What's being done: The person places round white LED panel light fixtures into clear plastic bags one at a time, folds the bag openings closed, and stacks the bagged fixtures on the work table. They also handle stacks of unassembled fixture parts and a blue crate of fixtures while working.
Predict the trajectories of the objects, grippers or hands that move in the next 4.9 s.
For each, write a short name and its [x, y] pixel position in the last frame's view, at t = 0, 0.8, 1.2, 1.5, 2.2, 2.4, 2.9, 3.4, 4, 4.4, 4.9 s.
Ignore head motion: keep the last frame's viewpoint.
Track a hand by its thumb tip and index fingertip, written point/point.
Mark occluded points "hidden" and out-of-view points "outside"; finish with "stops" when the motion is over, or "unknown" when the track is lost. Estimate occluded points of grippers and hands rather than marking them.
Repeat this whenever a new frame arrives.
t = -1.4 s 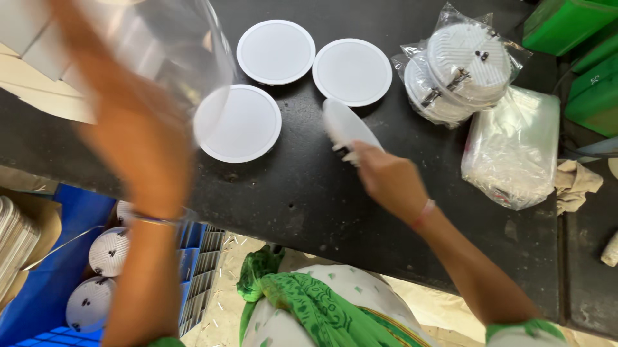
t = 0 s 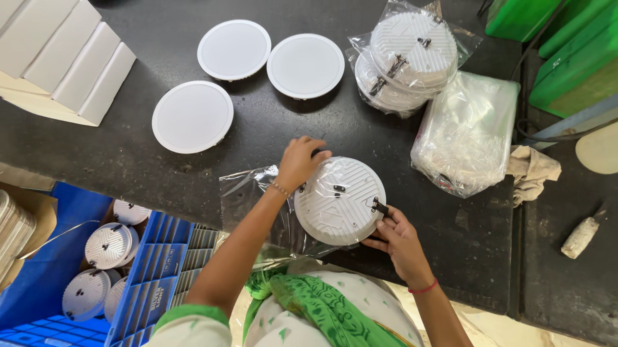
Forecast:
round white LED panel light: [339, 200] [335, 207] [327, 216] [315, 211] [294, 193] [276, 192] [257, 178] [298, 206] [285, 212] [290, 213] [285, 216]
clear plastic bag: [270, 214] [275, 214] [272, 209] [278, 202] [294, 195] [283, 196] [263, 181] [296, 190] [285, 201] [292, 204] [286, 209]
left hand: [330, 154]/[325, 145] [339, 152]/[329, 155] [356, 165]/[348, 164] [377, 170]/[367, 170] [326, 260]/[314, 208] [311, 253]/[295, 207] [273, 203]/[278, 199] [241, 152]/[251, 164] [268, 163]/[269, 154] [275, 199]/[280, 162] [291, 170]/[293, 153]
right hand: [380, 221]/[374, 207] [376, 225]/[370, 212] [368, 227]/[362, 216] [351, 236]/[348, 220] [333, 212]/[326, 193] [320, 203]/[310, 189] [354, 177]/[343, 172] [314, 162]/[300, 165] [296, 175]/[294, 176] [311, 168]/[303, 175] [307, 174]/[302, 175]

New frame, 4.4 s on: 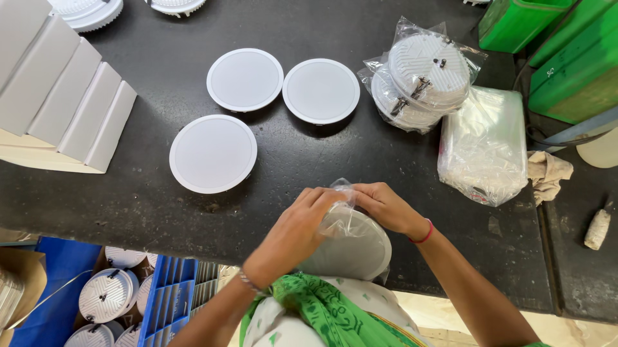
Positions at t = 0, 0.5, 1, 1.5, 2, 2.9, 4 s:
round white LED panel light: [343, 245] [335, 248] [347, 244] [356, 205] [382, 177] [399, 128] [422, 115]
clear plastic bag: [343, 235] [335, 241] [349, 239] [355, 207] [379, 178] [397, 128] [419, 116]
stack of bagged white LED lights: [422, 79] [422, 79] [422, 79] [422, 79] [420, 77] [430, 43] [465, 35]
left hand: [336, 236]/[339, 199] [339, 202]/[340, 184] [337, 222]/[356, 206] [338, 164]/[325, 132] [435, 79]/[395, 41] [424, 38]/[377, 35] [461, 211]/[489, 155]
right hand: [351, 195]/[340, 201] [351, 203]/[343, 203] [354, 206]/[348, 205] [391, 184]/[390, 183] [384, 216]/[423, 190] [383, 162]/[385, 129] [471, 187]/[475, 178]

